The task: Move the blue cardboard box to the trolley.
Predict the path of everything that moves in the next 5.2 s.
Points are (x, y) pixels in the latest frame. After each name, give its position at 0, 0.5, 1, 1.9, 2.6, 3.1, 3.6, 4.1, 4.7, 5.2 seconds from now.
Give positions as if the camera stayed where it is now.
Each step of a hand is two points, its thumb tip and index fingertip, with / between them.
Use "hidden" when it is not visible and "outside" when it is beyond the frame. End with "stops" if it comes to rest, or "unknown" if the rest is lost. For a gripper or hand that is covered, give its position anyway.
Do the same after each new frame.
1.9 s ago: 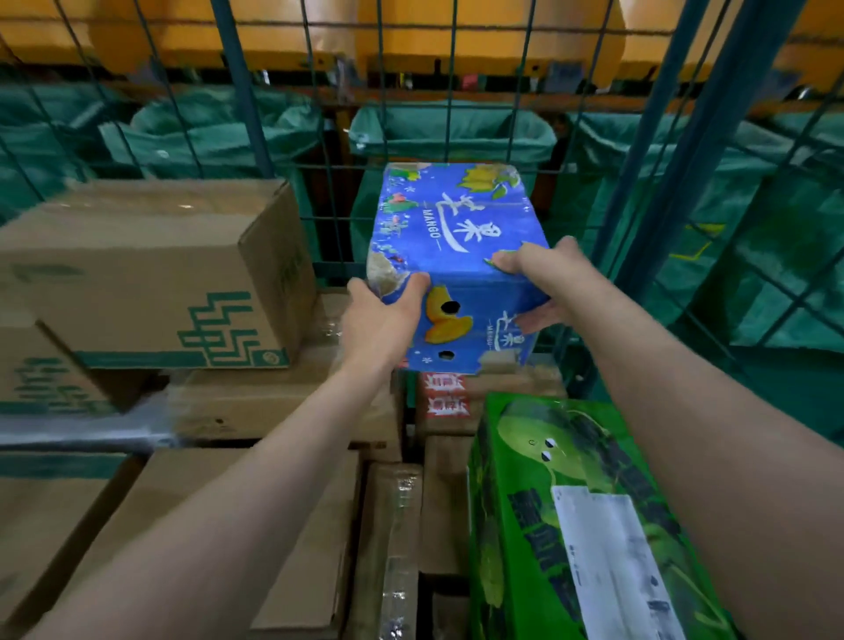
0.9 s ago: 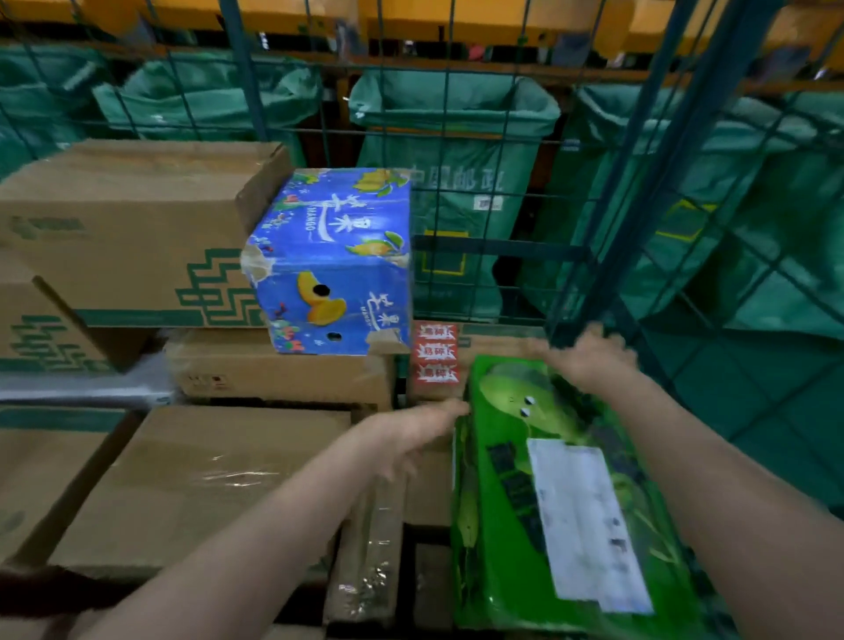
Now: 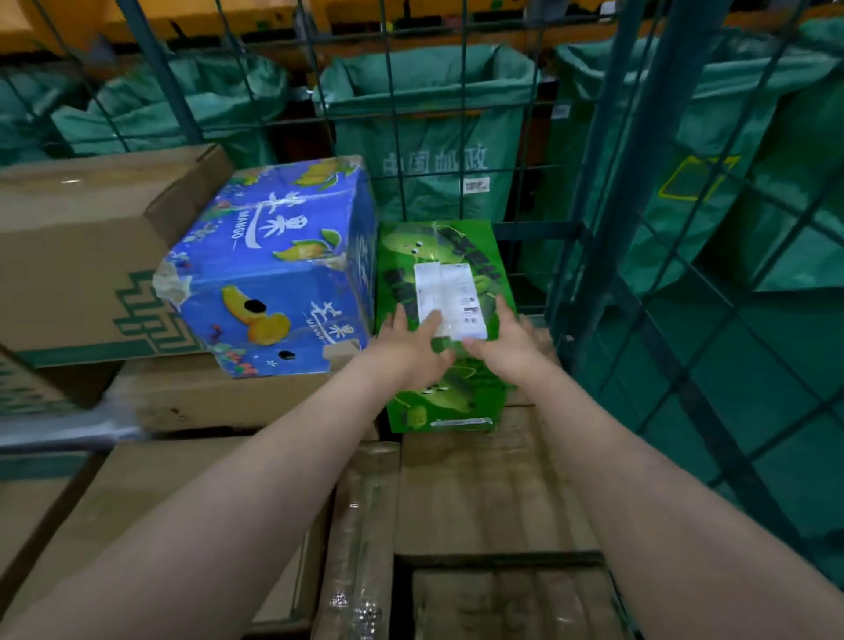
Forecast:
left hand: (455, 350)/(433, 304) (393, 329)/(435, 292) (393, 322)/(426, 296) outside unknown
right hand: (459, 338)/(500, 293) (468, 346)/(497, 291) (465, 343)/(494, 286) outside/(559, 594) unknown

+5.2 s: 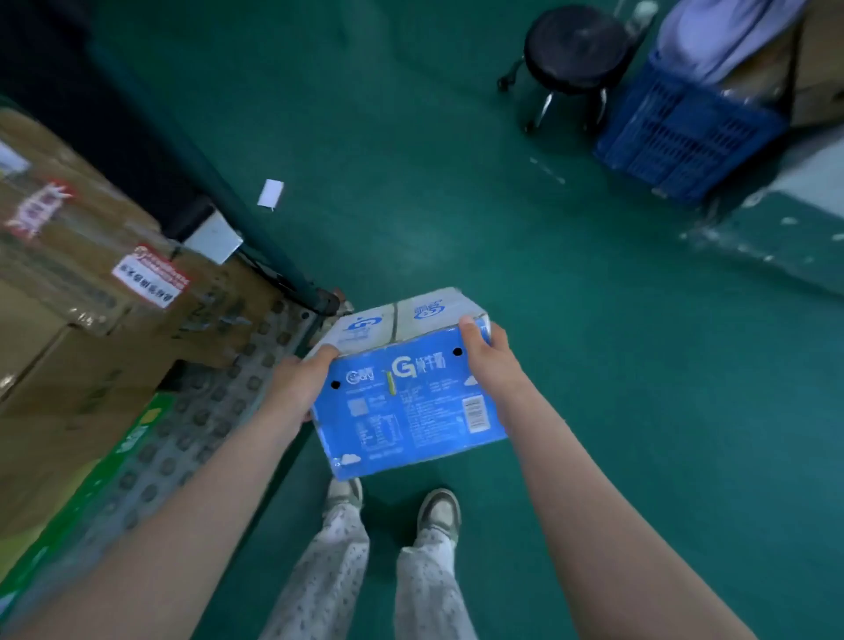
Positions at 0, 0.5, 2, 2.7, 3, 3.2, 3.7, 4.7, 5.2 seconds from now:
blue and white milk box: (405, 385) (165, 468) outside outside outside outside outside outside outside
left hand: (332, 347)/(321, 361) outside outside outside outside outside outside outside outside
right hand: (463, 314)/(481, 318) (282, 272)/(348, 309) outside outside outside outside outside outside unknown

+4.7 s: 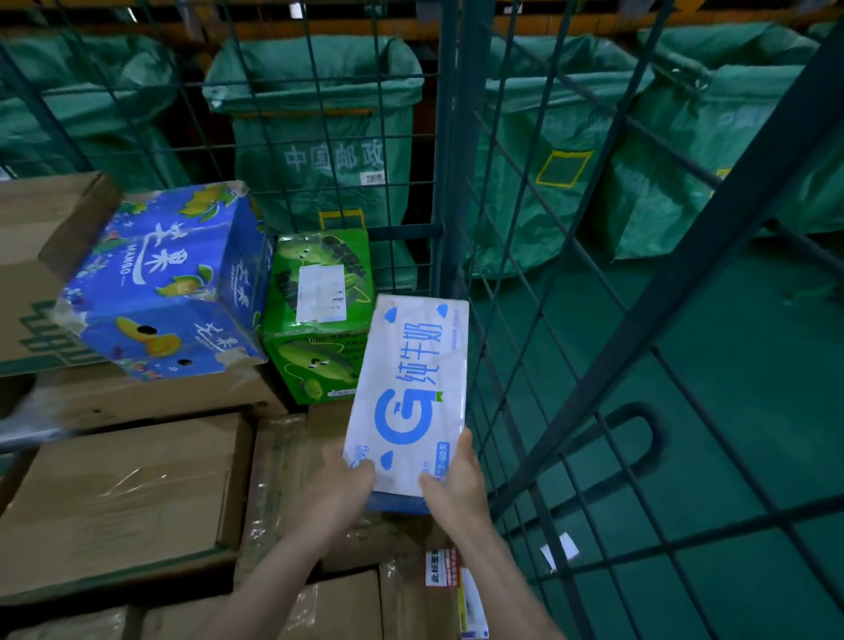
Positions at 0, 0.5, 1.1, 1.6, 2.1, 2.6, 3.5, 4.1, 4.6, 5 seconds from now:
blue and white milk box: (409, 399) (409, 395) (409, 402) (413, 422) (428, 413) (413, 365) (420, 360) stops
left hand: (371, 462)/(356, 452) (475, 341)/(444, 288) (469, 336)/(443, 295) (467, 337)/(432, 302) (472, 321)/(427, 296) (445, 318)/(418, 290) (413, 348)/(379, 324) (443, 409)/(419, 342) (427, 425)/(419, 340) (442, 396)/(394, 324)

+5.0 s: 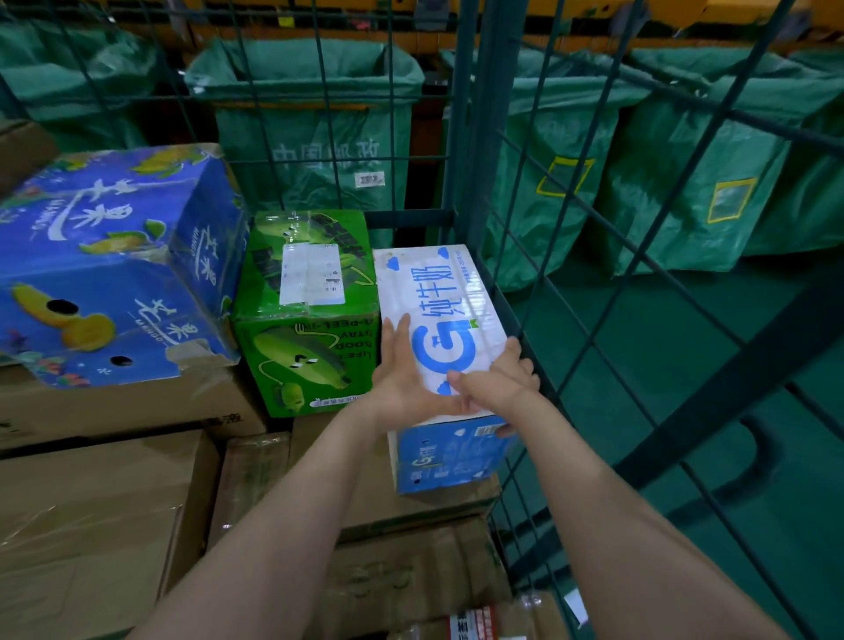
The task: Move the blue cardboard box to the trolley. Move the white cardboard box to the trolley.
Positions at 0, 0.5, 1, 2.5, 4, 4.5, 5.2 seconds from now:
blue and white milk box: (442, 363) (440, 361) (431, 292) (419, 297) (428, 297) (433, 284) (433, 284)
left hand: (472, 399)/(407, 311) (466, 398)/(430, 375) (429, 300)/(401, 271) (406, 327)/(405, 265) (368, 339)/(382, 268) (94, 440)/(80, 364) unknown
right hand: (448, 373)/(509, 344) (455, 388)/(493, 372) (444, 289)/(487, 254) (453, 326)/(449, 255) (456, 345)/(444, 269) (305, 403)/(326, 330) unknown

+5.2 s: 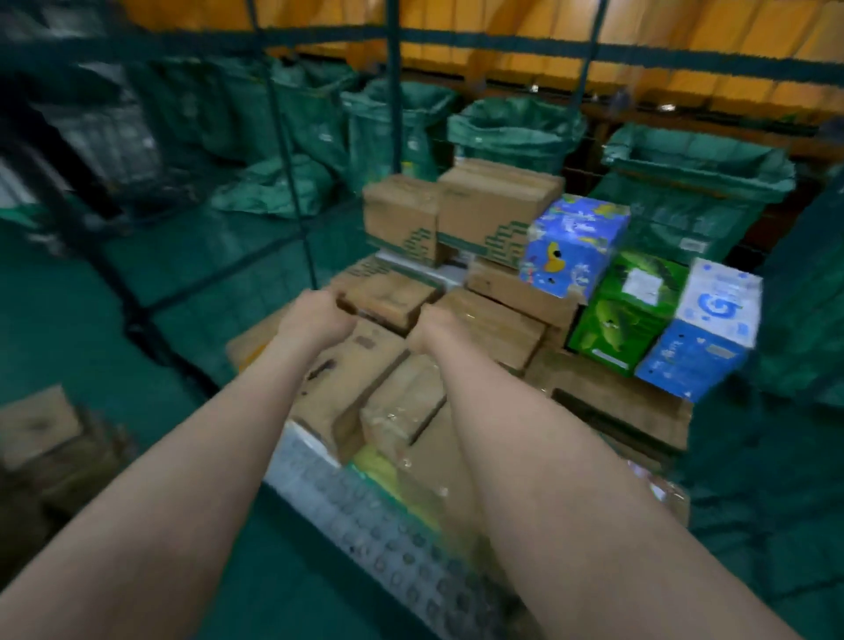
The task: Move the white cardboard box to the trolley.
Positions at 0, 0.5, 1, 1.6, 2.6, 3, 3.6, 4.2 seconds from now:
left hand: (353, 311)/(346, 291) (137, 425)/(124, 403) (60, 558)/(35, 545) outside outside unknown
right hand: (415, 340)/(425, 326) (269, 389)/(277, 375) (204, 455)/(190, 422) outside outside outside unknown

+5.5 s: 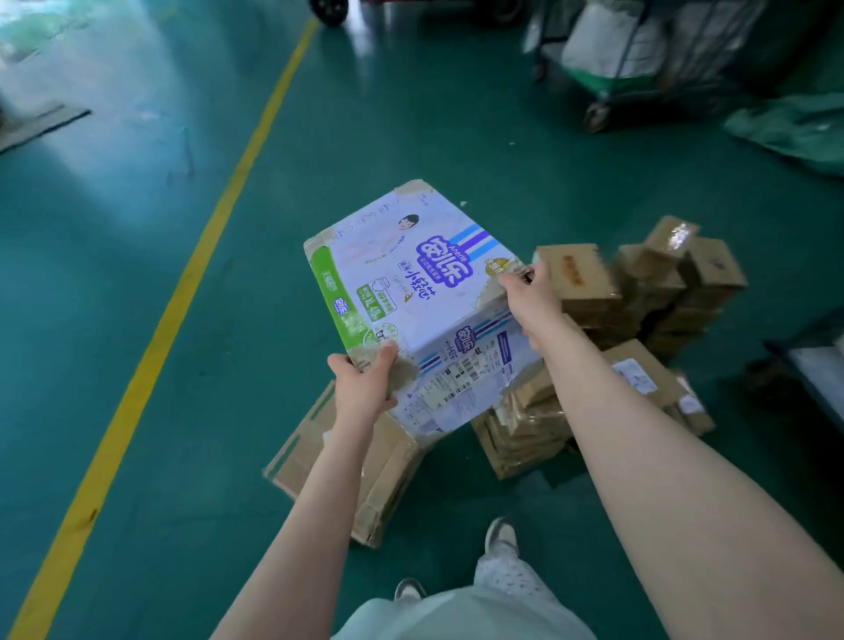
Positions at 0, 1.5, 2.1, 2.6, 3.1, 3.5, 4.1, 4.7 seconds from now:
white diaper box: (422, 306) outside outside outside outside outside outside outside
left hand: (391, 339)/(364, 358) outside outside outside outside outside outside outside
right hand: (504, 273)/(515, 272) outside outside outside outside outside outside outside

